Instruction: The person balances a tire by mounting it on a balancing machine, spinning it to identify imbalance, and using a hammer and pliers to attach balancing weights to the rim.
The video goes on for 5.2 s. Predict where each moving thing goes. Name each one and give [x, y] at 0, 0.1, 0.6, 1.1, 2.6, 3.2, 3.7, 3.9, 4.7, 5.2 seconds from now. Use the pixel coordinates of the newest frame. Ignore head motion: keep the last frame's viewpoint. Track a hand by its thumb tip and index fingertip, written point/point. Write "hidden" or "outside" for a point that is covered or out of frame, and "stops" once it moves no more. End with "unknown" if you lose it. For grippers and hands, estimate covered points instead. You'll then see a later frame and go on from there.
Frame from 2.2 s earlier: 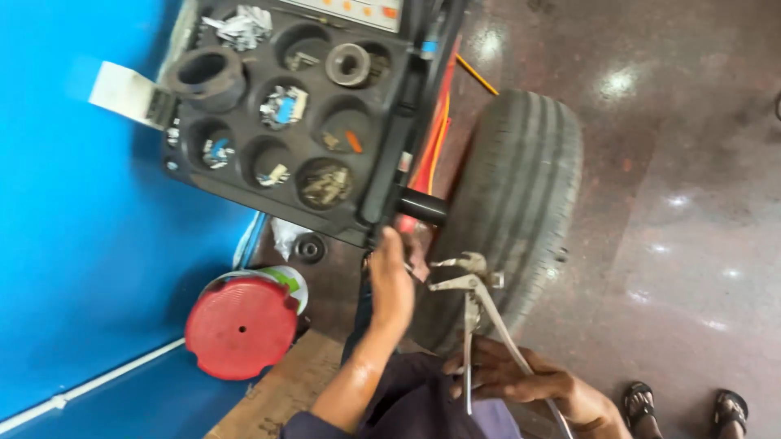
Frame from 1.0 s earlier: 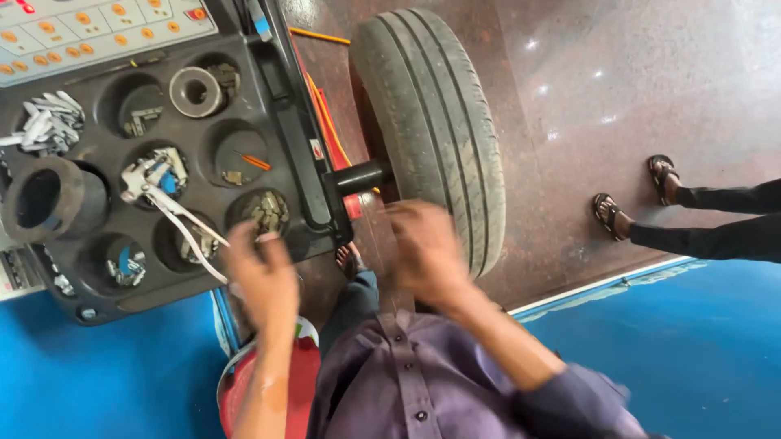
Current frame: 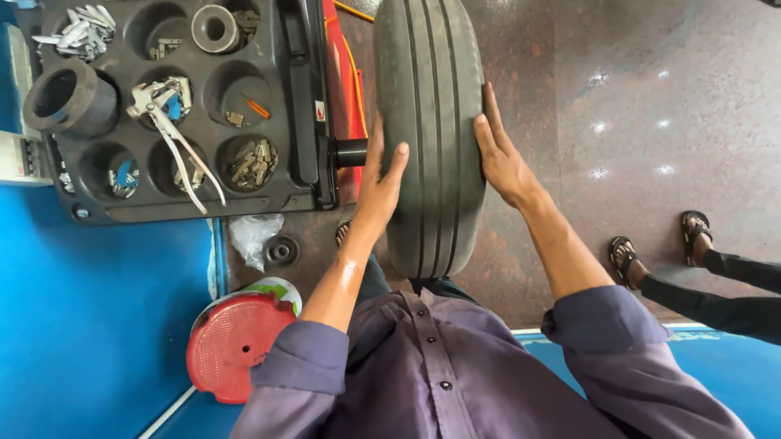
car tire on rim: [430, 134] [430, 133] [434, 143] [435, 127] [444, 101] [425, 95] [418, 74] [414, 99] [418, 90] [411, 92]
small orange screwdriver: [256, 107] [256, 107] [256, 107] [256, 107] [256, 107] [256, 107] [235, 55] [303, 37] [426, 93] [416, 95]
left hand: [405, 144]/[379, 112] [404, 149]/[379, 117] [408, 157]/[383, 123] [402, 91]/[379, 64] [417, 127]/[408, 110] [401, 133]/[373, 118] [425, 161]/[390, 132] [410, 145]/[383, 129] [400, 125]/[378, 111] [403, 123]/[380, 110]
right hand: [479, 116]/[488, 83] [481, 122]/[490, 92] [483, 141]/[492, 110] [479, 154]/[494, 119] [484, 159]/[502, 124] [394, 93]/[388, 70] [237, 58]/[242, 49] [314, 39]/[316, 41] [433, 101]/[423, 88] [433, 102]/[419, 89]

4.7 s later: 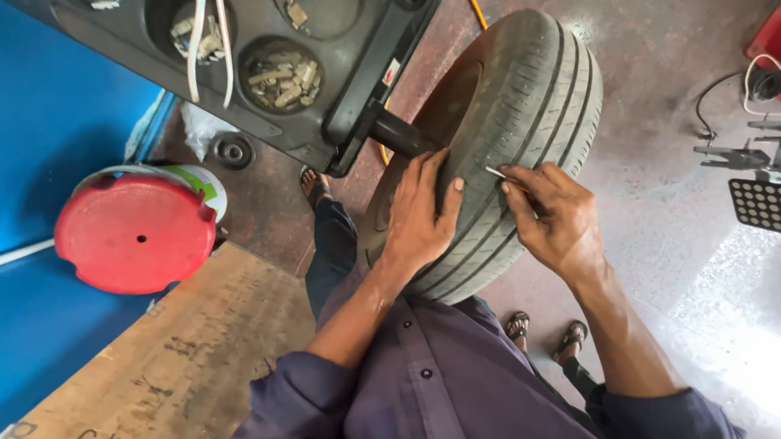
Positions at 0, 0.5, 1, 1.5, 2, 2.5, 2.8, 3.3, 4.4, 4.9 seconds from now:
car tire on rim: [491, 156] [484, 155] [493, 151] [496, 154] [499, 139] [489, 171] [484, 173] stops
small orange screwdriver: [505, 178] [500, 179] [528, 160] [566, 180] [426, 149] [352, 7] [350, 16] stops
left hand: [455, 183]/[441, 149] [459, 183]/[443, 149] [460, 183]/[444, 149] [463, 181]/[447, 144] [397, 137]/[406, 141] [360, 49]/[347, 46] [428, 207]/[431, 159] [433, 220]/[430, 160] [443, 183]/[436, 137] [467, 146]/[455, 107]
right hand: [505, 188]/[505, 168] [505, 191]/[501, 168] [515, 170]/[522, 156] [569, 148]/[565, 141] [428, 188]/[448, 159] [502, 257]/[536, 239] [514, 234]/[545, 212] [545, 193]/[563, 170] [566, 160]/[576, 143] [529, 222]/[542, 197]

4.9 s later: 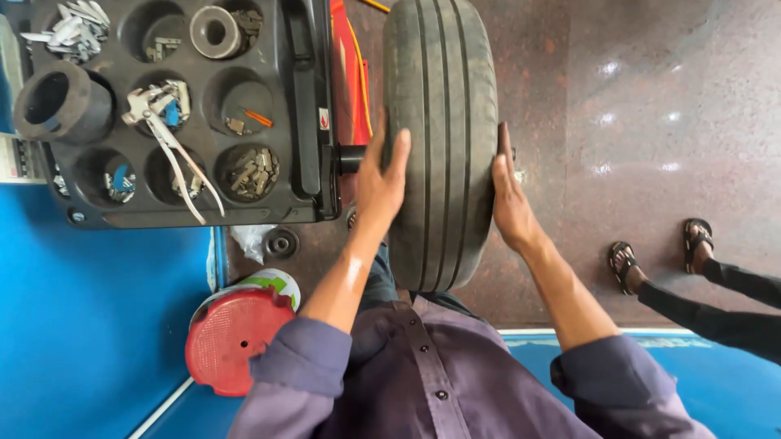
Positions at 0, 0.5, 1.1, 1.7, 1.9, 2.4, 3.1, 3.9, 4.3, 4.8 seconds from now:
car tire on rim: [441, 144] [433, 140] [430, 136] [433, 132] [438, 126] [436, 132] [444, 123] [454, 136] [418, 152] [418, 152]
left hand: [406, 132]/[384, 106] [401, 153]/[380, 122] [396, 116]/[379, 93] [408, 173]/[376, 141] [406, 176]/[378, 145] [400, 126]/[380, 106] [405, 181]/[385, 155] [403, 217]/[394, 199] [304, 240]/[308, 224] [129, 149]/[153, 139]
right hand: [501, 155]/[505, 125] [490, 165]/[499, 131] [492, 158]/[501, 122] [495, 69]/[498, 46] [504, 98]/[506, 69] [489, 181]/[504, 146] [493, 160]/[508, 127] [503, 179]/[508, 156] outside unknown

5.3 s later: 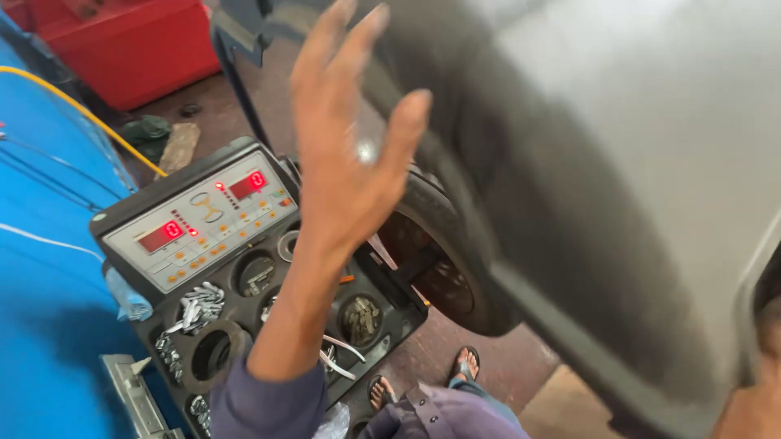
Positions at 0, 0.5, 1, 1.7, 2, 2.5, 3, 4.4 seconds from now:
gray balancer safety hood: [610, 183] [522, 188] [531, 197] [580, 221] [577, 221] [589, 226] [587, 222] [613, 208]
left hand: [423, 105]/[377, 33] [593, 242]/[598, 172] [638, 235]/[634, 166] [654, 280]/[671, 212] [648, 276]/[665, 207] [653, 271]/[665, 203] [657, 264]/[660, 198] [660, 265]/[650, 202]
right hand: outside [690, 364]/[697, 345] [691, 295]/[725, 275] [699, 272]/[717, 242] [688, 269]/[708, 237] [691, 263]/[714, 232] [690, 261]/[714, 228] [688, 259]/[710, 225]

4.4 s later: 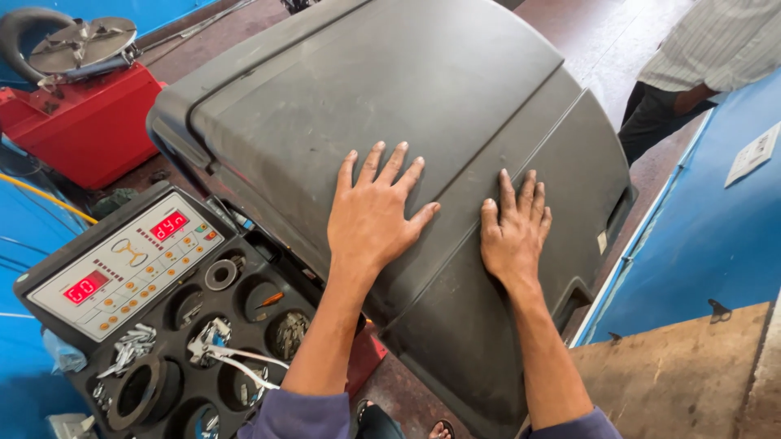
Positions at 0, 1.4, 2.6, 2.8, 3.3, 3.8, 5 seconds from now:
gray balancer safety hood: [409, 171] [403, 168] [411, 180] [414, 175] [404, 173] [393, 158] [406, 156]
left hand: [435, 206]/[418, 157] [414, 185]/[400, 166] [408, 187]/[396, 171] [426, 204]/[411, 159] [431, 204]/[416, 155] [444, 222]/[430, 158] [465, 212]/[453, 158]
right hand: [488, 203]/[506, 172] [483, 206]/[500, 176] [481, 207]/[499, 178] [483, 208]/[500, 178] [479, 207]/[497, 178] [484, 209]/[498, 177] [497, 224]/[507, 190]

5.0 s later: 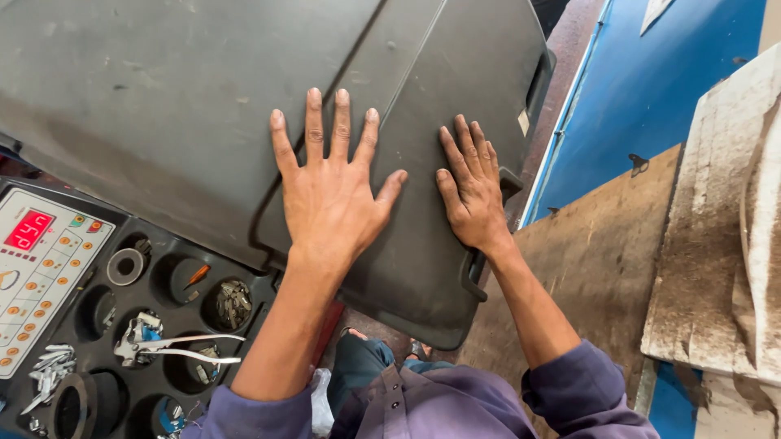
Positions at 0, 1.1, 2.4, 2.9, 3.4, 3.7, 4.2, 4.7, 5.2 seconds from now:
car tire on rim: hidden hidden [233, 208] [233, 208] [210, 160] [206, 145] [228, 150] [228, 154] [223, 155]
gray balancer safety hood: [317, 116] [350, 129] [311, 103] hidden hidden hidden hidden hidden hidden
left hand: [402, 172]/[373, 108] [406, 174]/[368, 107] [216, 270]/[184, 245] [300, 215]/[300, 212] [271, 147]/[245, 180] [275, 150]/[246, 181] [356, 180]/[318, 203] [250, 134]/[230, 170] [273, 144]/[246, 177]
right hand: [442, 172]/[446, 129] [492, 253]/[488, 207] [395, 213]/[410, 143] unknown

